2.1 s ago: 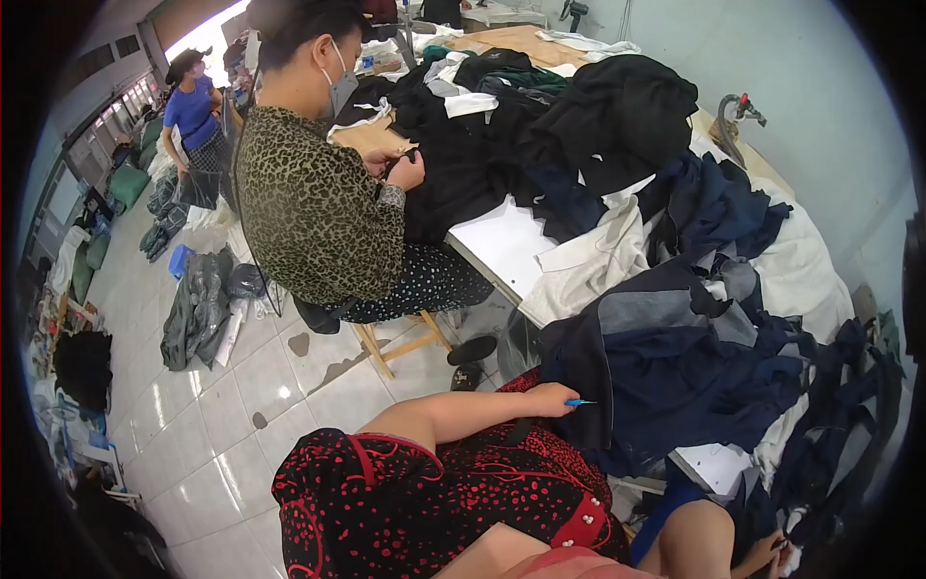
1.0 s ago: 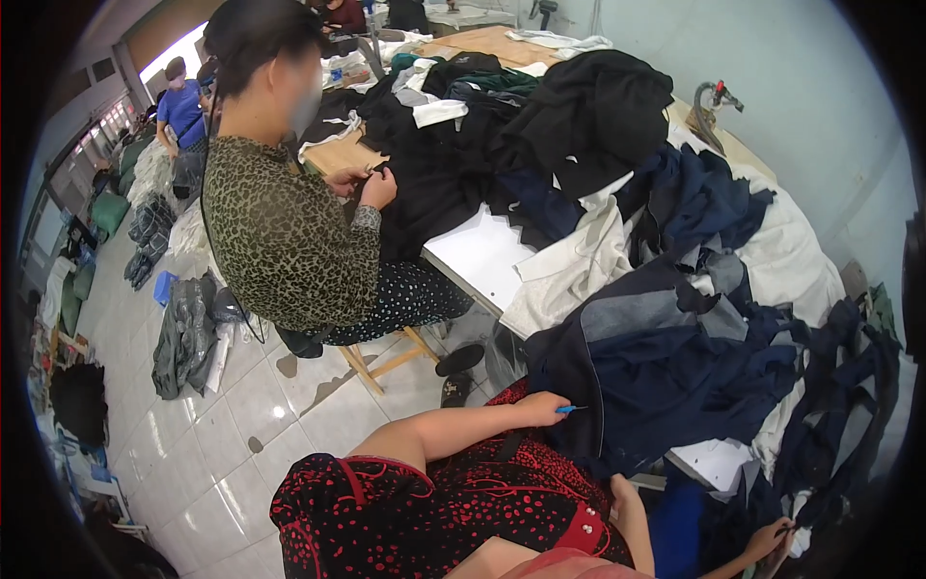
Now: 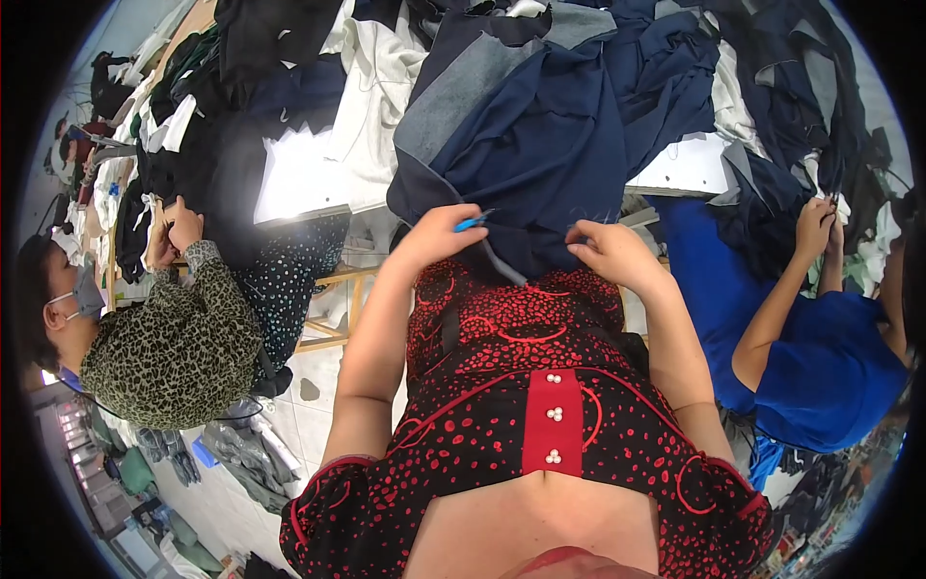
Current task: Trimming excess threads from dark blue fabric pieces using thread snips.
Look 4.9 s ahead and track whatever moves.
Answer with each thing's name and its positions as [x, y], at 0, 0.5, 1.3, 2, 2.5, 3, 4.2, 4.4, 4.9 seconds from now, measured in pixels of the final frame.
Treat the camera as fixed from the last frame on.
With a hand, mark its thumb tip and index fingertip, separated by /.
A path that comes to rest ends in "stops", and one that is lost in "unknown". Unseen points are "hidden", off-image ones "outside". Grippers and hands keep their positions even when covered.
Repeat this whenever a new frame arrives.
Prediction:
blue thread snips: [470, 223] [398, 227] [437, 142] [462, 210] [502, 250] [523, 224] [510, 223] [444, 209] [410, 205]
dark blue fabric piece: [535, 159] [523, 161] [539, 158] [523, 165] [519, 154] [520, 155] [535, 150] [518, 146] [522, 163]
left hand: [482, 234]/[474, 224] [415, 236]/[414, 233] [470, 136]/[462, 109] [473, 225]/[483, 212] [502, 260]/[519, 255] [521, 237]/[541, 215] [524, 233]/[523, 203] [473, 222]/[465, 199] [444, 210]/[440, 197]
right hand: [573, 253]/[571, 240] [522, 246]/[522, 244] [653, 71]/[630, 47] [565, 246]/[571, 225] [581, 194]/[579, 197] [617, 220]/[613, 196] [549, 138]/[533, 142] [548, 189]/[556, 180] [598, 152]/[583, 122]

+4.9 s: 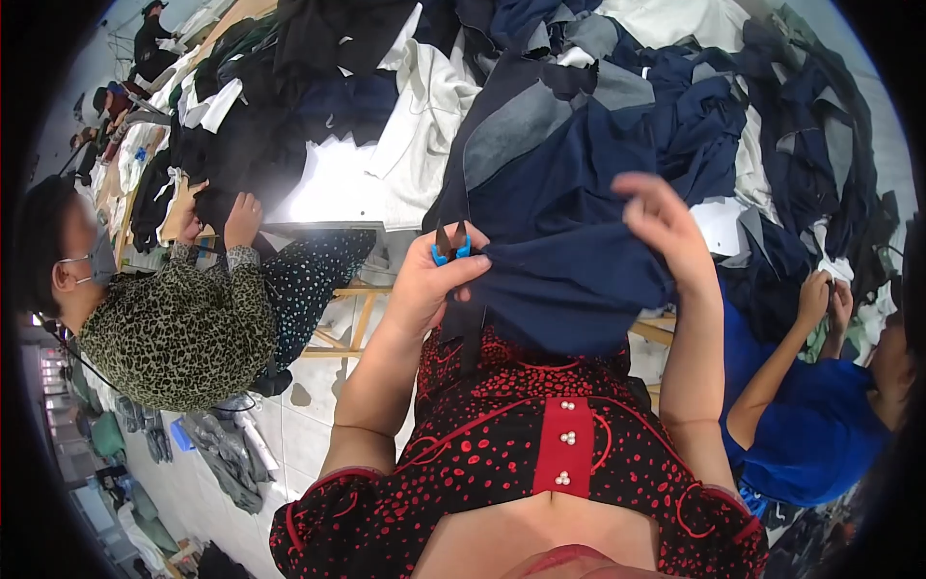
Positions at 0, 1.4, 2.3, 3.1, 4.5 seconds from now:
blue thread snips: [451, 249] [433, 262] [426, 241] [430, 250] [503, 262]
dark blue fabric piece: [561, 224] [538, 230] [551, 206] [553, 204] [557, 216]
left hand: [484, 259]/[481, 245] [441, 275]/[436, 267] [460, 247]/[456, 228] [472, 251]/[479, 244] [531, 276]/[538, 234]
right hand: [629, 222]/[618, 192] [556, 475]/[527, 446] [504, 294]/[509, 263] [511, 244]/[514, 225] [573, 266]/[573, 281]

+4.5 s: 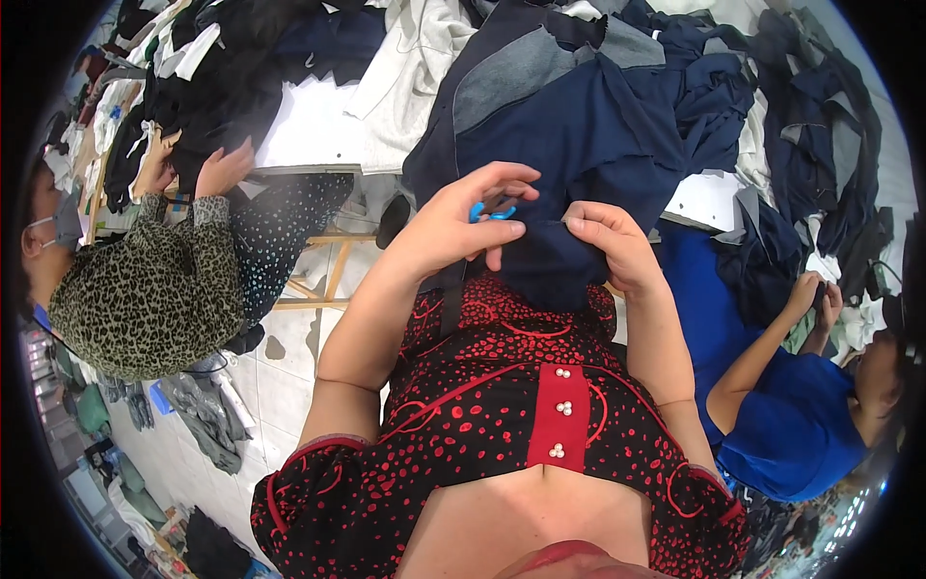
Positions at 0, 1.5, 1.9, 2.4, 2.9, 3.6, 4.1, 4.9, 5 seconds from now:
blue thread snips: [493, 211] [520, 225] [516, 221] [512, 225] [549, 257] [551, 252] [554, 251] [554, 239] [553, 237]
left hand: [524, 229]/[534, 184] [554, 239]/[546, 240] [550, 233]/[545, 239] [525, 250]/[536, 209] [558, 279]/[559, 236] [561, 268]/[555, 236] [562, 265]/[556, 233] [568, 256]/[558, 227] [566, 253]/[557, 226]
right hand: [570, 222]/[568, 239] [562, 270]/[561, 264] [570, 264]/[564, 263] [587, 245]/[579, 228] [591, 241]/[581, 228] [587, 240]/[579, 225] [590, 241]/[581, 228] [590, 234]/[590, 232] [587, 233]/[588, 232]

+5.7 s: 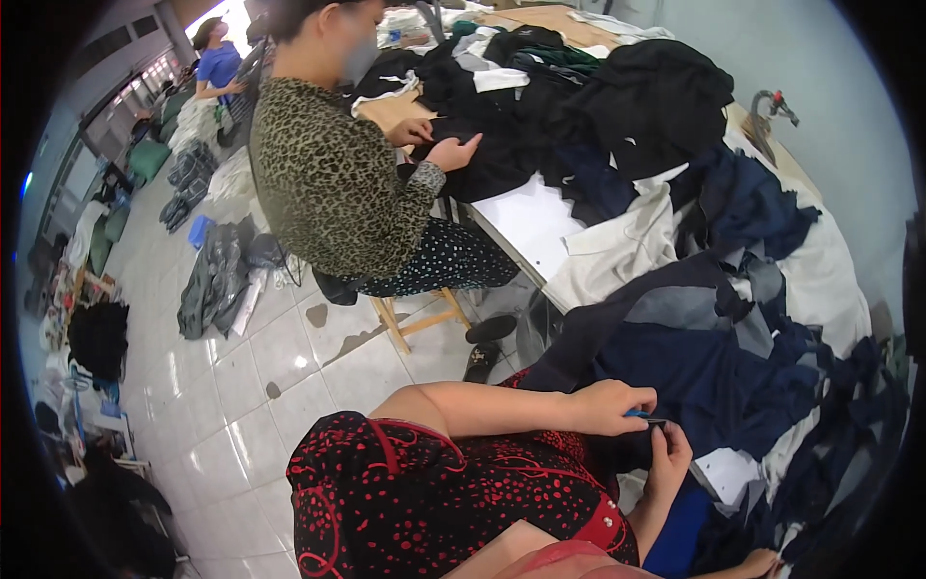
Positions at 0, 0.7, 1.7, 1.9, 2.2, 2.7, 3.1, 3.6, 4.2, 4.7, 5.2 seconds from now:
left hand: [643, 428]/[645, 411] [644, 423]/[649, 414] [621, 436]/[637, 413] stops
right hand: [654, 431]/[657, 429] [634, 439]/[631, 429] [644, 435]/[641, 429] [642, 436]/[641, 430] [641, 437]/[640, 430] [642, 437]/[642, 433] [644, 438]/[643, 431] [645, 436]/[648, 428] stops

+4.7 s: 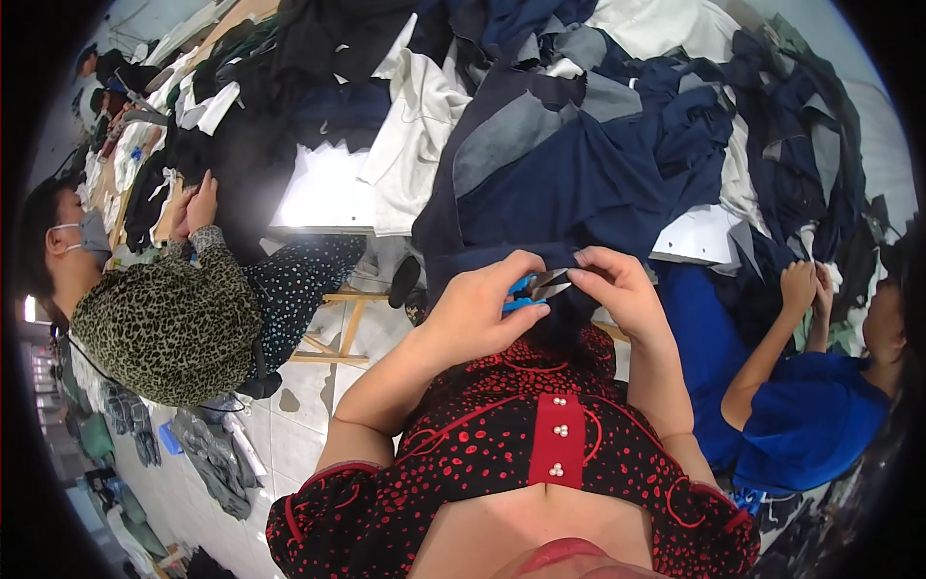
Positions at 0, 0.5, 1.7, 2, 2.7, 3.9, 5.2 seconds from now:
left hand: [541, 313]/[537, 277] [543, 305]/[539, 273] [547, 316]/[543, 283] [554, 309]/[540, 274] [550, 317]/[539, 282] [548, 316]/[540, 283] [561, 294]/[585, 279]
right hand: [571, 278]/[570, 270] [571, 281]/[568, 270] [573, 291]/[582, 288] [574, 288]/[576, 285] [577, 290]/[581, 286] [574, 288]/[574, 282] [602, 315]/[606, 310]

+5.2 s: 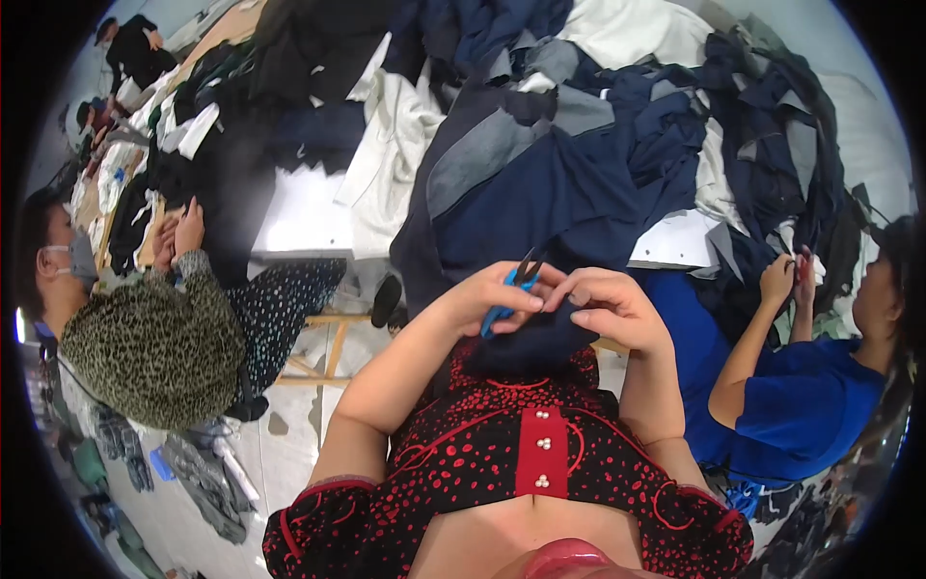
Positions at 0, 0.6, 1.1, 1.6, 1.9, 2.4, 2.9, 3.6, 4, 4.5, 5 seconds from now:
blue thread snips: [514, 287] [503, 261] [520, 260] [516, 270] [497, 270] [499, 258] [537, 295] stops
dark blue fabric piece: [538, 217] [559, 214] [567, 206] [560, 216] [559, 223] [561, 221] [552, 219] stops
left hand: [536, 306]/[561, 289] [535, 285]/[530, 272] [549, 274]/[566, 256] [550, 277]/[544, 271] [527, 276]/[519, 269] [506, 275]/[506, 230] [541, 313]/[543, 277] [544, 307]/[543, 274] [543, 308]/[548, 271] [547, 309]/[549, 274] [549, 313]/[550, 277]
right hand: [578, 324]/[583, 319] [596, 277]/[592, 263] [596, 290]/[570, 288] [580, 295]/[570, 251] [576, 296]/[565, 258] [570, 291]/[562, 282] [570, 283]/[564, 277] stops

